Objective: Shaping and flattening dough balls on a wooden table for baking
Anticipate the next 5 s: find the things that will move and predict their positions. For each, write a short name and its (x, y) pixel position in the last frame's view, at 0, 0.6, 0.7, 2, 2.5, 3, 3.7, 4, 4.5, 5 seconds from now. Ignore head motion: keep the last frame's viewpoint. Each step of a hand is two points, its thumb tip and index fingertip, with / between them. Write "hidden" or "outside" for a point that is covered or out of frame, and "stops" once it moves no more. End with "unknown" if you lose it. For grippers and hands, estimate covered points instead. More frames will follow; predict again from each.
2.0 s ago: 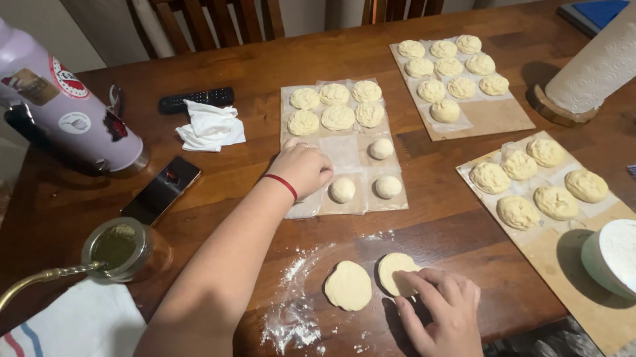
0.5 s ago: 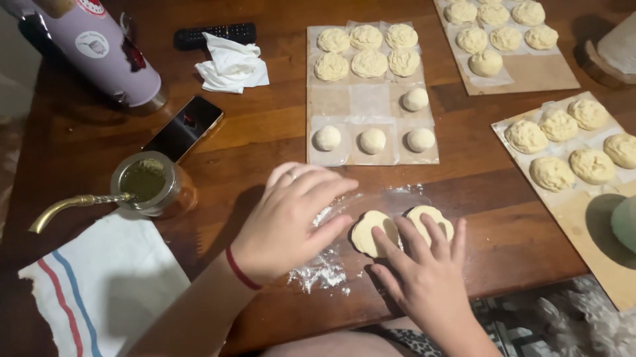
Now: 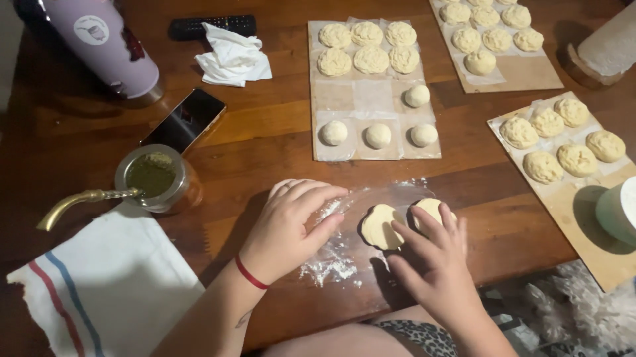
pale dough piece: (383, 227) (319, 235) (317, 259) (368, 226) (355, 221) (358, 228) (353, 219) (351, 225) (374, 236) (365, 224)
left hand: (339, 216)/(345, 194) (317, 199)/(321, 183) (316, 197)/(319, 182) (353, 223)/(351, 196) (367, 233)/(369, 210) (359, 219)/(371, 215) (366, 232)/(367, 218) (357, 222)/(358, 211) (365, 235)/(366, 224) (368, 242)/(367, 209)
right hand: (395, 257)/(394, 226) (313, 253)/(313, 234) (323, 277)/(315, 264) (376, 248)/(380, 233) (359, 256)/(365, 221) (379, 241)/(383, 240) (361, 246)/(384, 228) (357, 255)/(365, 231) (392, 240)/(388, 222) (370, 248)/(372, 234)

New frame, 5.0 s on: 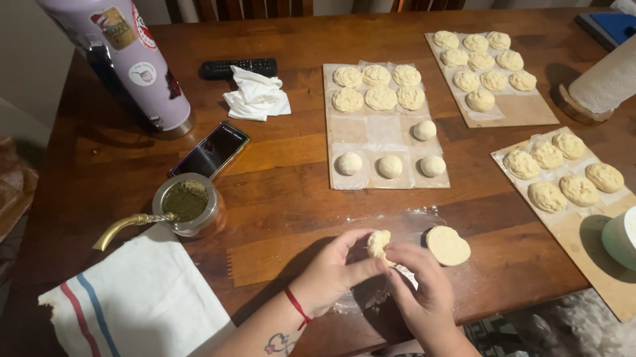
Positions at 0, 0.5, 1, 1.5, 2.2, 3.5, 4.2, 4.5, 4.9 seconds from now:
pale dough piece: (379, 247) (367, 254) (371, 258) (390, 254) (365, 255) (378, 249) (373, 255) (368, 262) (379, 250)
left hand: (384, 264)/(380, 233) (367, 254)/(381, 235) (377, 260)/(383, 247) (384, 265)/(375, 245) (367, 258)/(380, 239) (386, 269)/(380, 238) (385, 262)/(385, 250) (372, 256)/(384, 247) (378, 255)/(372, 239)
right hand: (386, 270)/(387, 256) (372, 285)/(381, 258) (376, 278)/(400, 258) (398, 270)/(407, 250) (374, 286)/(379, 259) (389, 271)/(385, 259) (383, 273)/(392, 257) (379, 284)/(383, 259) (392, 271)/(395, 253)

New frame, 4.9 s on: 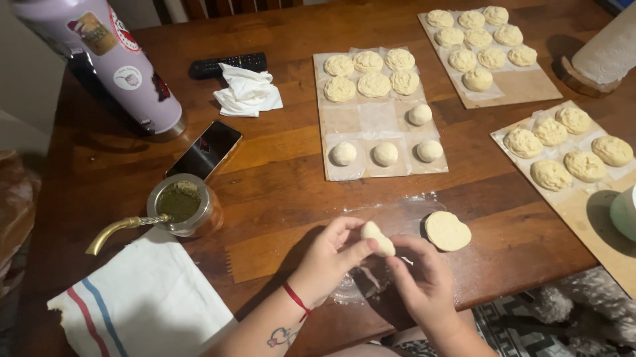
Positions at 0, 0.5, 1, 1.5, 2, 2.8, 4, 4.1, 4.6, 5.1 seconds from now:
pale dough piece: (378, 239) (364, 245) (368, 247) (369, 251) (367, 254) (356, 254) (353, 252) (356, 261) (416, 263) hidden
left hand: (376, 244)/(371, 229) (369, 241)/(378, 236) (381, 247)/(379, 245) (388, 263)/(385, 244) (376, 247)/(384, 246) (364, 232)/(373, 246) (368, 259)/(385, 238) (363, 246)/(383, 246) (328, 235)/(346, 191) (342, 228)/(352, 204)
right hand: (391, 260)/(393, 242) (373, 271)/(386, 247) (377, 269)/(391, 253) (385, 265)/(390, 249) (379, 270)/(386, 247) (383, 266)/(393, 243) (369, 255)/(341, 245) (370, 257)/(352, 257) (417, 283)/(428, 252) (388, 266)/(385, 243)

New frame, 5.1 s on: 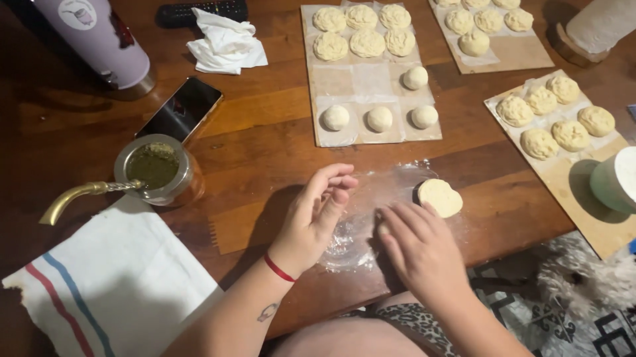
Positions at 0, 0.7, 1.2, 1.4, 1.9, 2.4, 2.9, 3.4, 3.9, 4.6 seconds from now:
pale dough piece: hidden hidden (380, 239) (371, 238) (369, 233) (365, 225) (370, 246) (375, 267) (379, 260) (386, 250)
left hand: (343, 195)/(350, 171) (353, 194)/(346, 178) (356, 195)/(347, 177) (351, 191)/(342, 172) (338, 184)/(333, 169) (332, 182)/(328, 165) (334, 179)/(328, 165) (330, 183)/(332, 168) (324, 178)/(323, 163) (330, 182)/(334, 169)
right hand: (383, 235)/(381, 211) (377, 241)/(368, 211) (398, 234)/(407, 234) (382, 252)/(382, 230) (379, 240)/(373, 246) (365, 231)/(358, 206) (337, 221)/(327, 193) (393, 278)/(371, 255) (345, 235)/(341, 203) (407, 258)/(385, 233)

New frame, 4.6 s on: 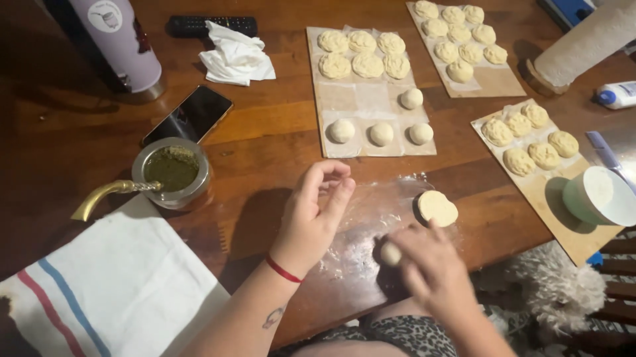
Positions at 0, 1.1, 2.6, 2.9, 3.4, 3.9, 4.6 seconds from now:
pale dough piece: (391, 253) (406, 237) (404, 208) (407, 224) (400, 221) (348, 95) (339, 98)
left hand: (348, 183)/(348, 173) (363, 196)/(361, 182) (359, 197)/(352, 186) (361, 200)/(352, 186) (360, 200)/(350, 185) (359, 195)/(349, 179) (360, 196)/(353, 181)
right hand: (411, 260)/(391, 236) (410, 243)/(404, 220) (403, 208)/(403, 190) (421, 241)/(429, 201) (399, 230)/(397, 212) (350, 103)/(349, 87) (430, 232)/(433, 185)

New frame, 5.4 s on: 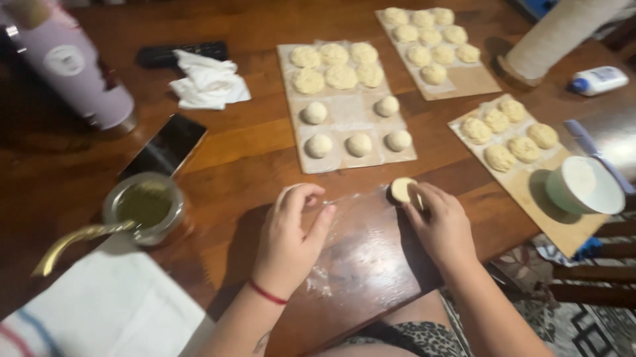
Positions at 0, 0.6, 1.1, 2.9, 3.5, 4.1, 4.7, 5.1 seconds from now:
pale dough piece: (405, 191) (350, 268) (367, 239) (378, 219) (386, 236) (458, 220) (401, 221) (404, 221)
left hand: (331, 208)/(321, 192) (323, 208)/(315, 194) (364, 243)/(355, 212) unknown
right hand: (405, 205)/(412, 187) (361, 286)/(347, 264) (384, 235)/(378, 226) (398, 240)/(386, 222) (397, 244)/(392, 232) (386, 240)/(380, 226) (388, 234)/(377, 232) (381, 231)/(370, 226)

